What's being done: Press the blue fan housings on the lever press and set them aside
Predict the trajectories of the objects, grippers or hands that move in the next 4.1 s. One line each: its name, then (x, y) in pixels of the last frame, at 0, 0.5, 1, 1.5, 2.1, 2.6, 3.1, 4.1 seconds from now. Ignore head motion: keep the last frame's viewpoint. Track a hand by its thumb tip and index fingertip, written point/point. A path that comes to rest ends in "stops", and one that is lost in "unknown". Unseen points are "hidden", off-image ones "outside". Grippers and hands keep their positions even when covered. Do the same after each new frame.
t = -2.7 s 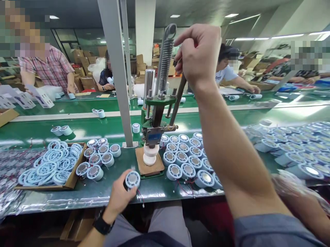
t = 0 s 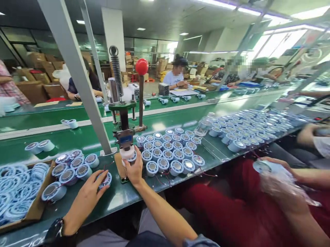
blue fan housing: (131, 156) (150, 154) (172, 153) (195, 151) (195, 151) (195, 151) hidden hidden
blue fan housing: (105, 180) (105, 175) (105, 171) (111, 190) (112, 195) (112, 195) (112, 166) (129, 161)
blue plastic ring: hidden hidden hidden (85, 207) (106, 194) (110, 192) (112, 164) hidden
left hand: (104, 185)/(106, 172) (96, 178)/(109, 169) outside (77, 196)/(82, 192) (105, 200)/(99, 181) (110, 199)/(106, 180) (116, 172)/(113, 160) (127, 170)/(121, 153)

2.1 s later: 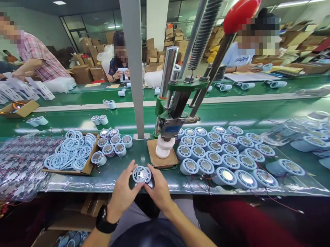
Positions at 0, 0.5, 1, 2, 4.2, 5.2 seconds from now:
blue fan housing: (144, 176) (143, 176) (146, 150) (162, 150) (279, 165) (279, 165)
blue plastic ring: (140, 174) (143, 174) (147, 149) hidden hidden hidden
blue plastic ring: hidden hidden hidden hidden (132, 167) (150, 176)
left hand: (139, 179)/(135, 161) (143, 180)/(141, 162) (151, 158)/(148, 146) (162, 159)/(157, 140) (132, 172)/(132, 163) (150, 185)/(146, 162)
right hand: (146, 180)/(147, 165) (147, 182)/(144, 165) outside/(258, 14) unknown

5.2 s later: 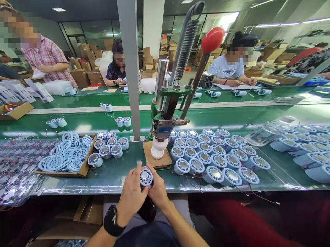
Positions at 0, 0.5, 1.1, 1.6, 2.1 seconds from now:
press lever with red knob: (201, 69) (201, 69) (201, 69) (194, 78) hidden
blue fan housing: (146, 178) (145, 176) (145, 177) (158, 149) (158, 152)
left hand: (145, 184)/(141, 162) (142, 182)/(144, 163) (146, 180)/(144, 166) (162, 152)/(160, 140) (162, 158)/(156, 139)
right hand: (146, 183)/(145, 166) (144, 181)/(146, 163) (159, 173)/(150, 156) (215, 18)/(192, 40) unknown

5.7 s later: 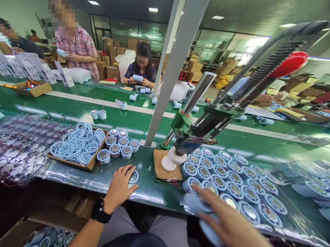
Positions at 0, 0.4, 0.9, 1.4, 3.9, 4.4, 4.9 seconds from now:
blue fan housing: (211, 230) (184, 207) (161, 188) (150, 189) (176, 167) (180, 166) (304, 213)
blue fan housing: (195, 202) (142, 164) (149, 163) stops
blue plastic ring: (133, 176) (120, 174) (134, 182) (153, 188) hidden hidden hidden
left hand: (133, 182)/(136, 167) (121, 178)/(122, 165) (136, 186)/(133, 171) (151, 192)/(155, 172) (105, 149)/(107, 142) (95, 150)/(94, 151) (117, 163)/(117, 161)
right hand: (203, 208)/(196, 187) (144, 179)/(138, 161) (173, 199)/(167, 183) (152, 193)/(155, 179) (204, 152)/(230, 140) (173, 171)/(184, 160) (303, 197)/(318, 209)

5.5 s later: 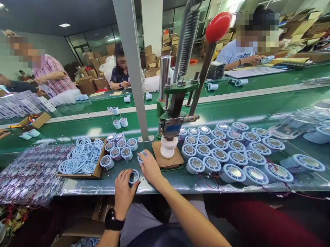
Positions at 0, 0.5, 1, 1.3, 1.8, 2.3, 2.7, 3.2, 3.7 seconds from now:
press lever with red knob: (207, 58) (207, 58) (207, 58) (207, 58) (207, 58) (207, 58) (207, 58) (207, 58) (202, 72)
blue fan housing: (141, 158) (148, 178) (148, 179) (148, 178) (149, 177) (149, 178) (150, 179) (147, 177) (168, 150)
blue plastic ring: (133, 176) (148, 176) (148, 178) (148, 177) (149, 176) (149, 176) (149, 177) (147, 176) hidden
left hand: (136, 179)/(133, 171) (148, 181)/(146, 165) (147, 183)/(146, 166) (150, 181)/(145, 167) (150, 183)/(149, 168) (150, 183)/(146, 168) (151, 182)/(147, 169) (151, 182)/(147, 169) (174, 151)/(171, 141)
right hand: (141, 166)/(136, 156) (151, 183)/(149, 166) (152, 184)/(150, 165) (156, 184)/(147, 166) (155, 184)/(149, 167) (154, 184)/(152, 165) (154, 184)/(153, 164) (175, 149)/(169, 131) outside/(196, 32)

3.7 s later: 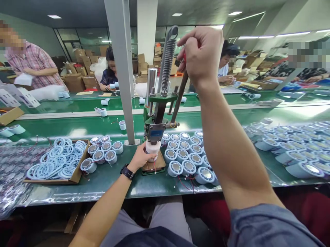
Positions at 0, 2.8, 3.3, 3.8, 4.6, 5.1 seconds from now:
blue plastic ring: hidden hidden hidden (88, 182) (108, 182) (110, 180)
left hand: (157, 155)/(155, 145) (44, 154)/(51, 150) (47, 155)/(51, 152) (80, 171)/(84, 167) (110, 187)/(106, 171) (112, 184)/(108, 175)

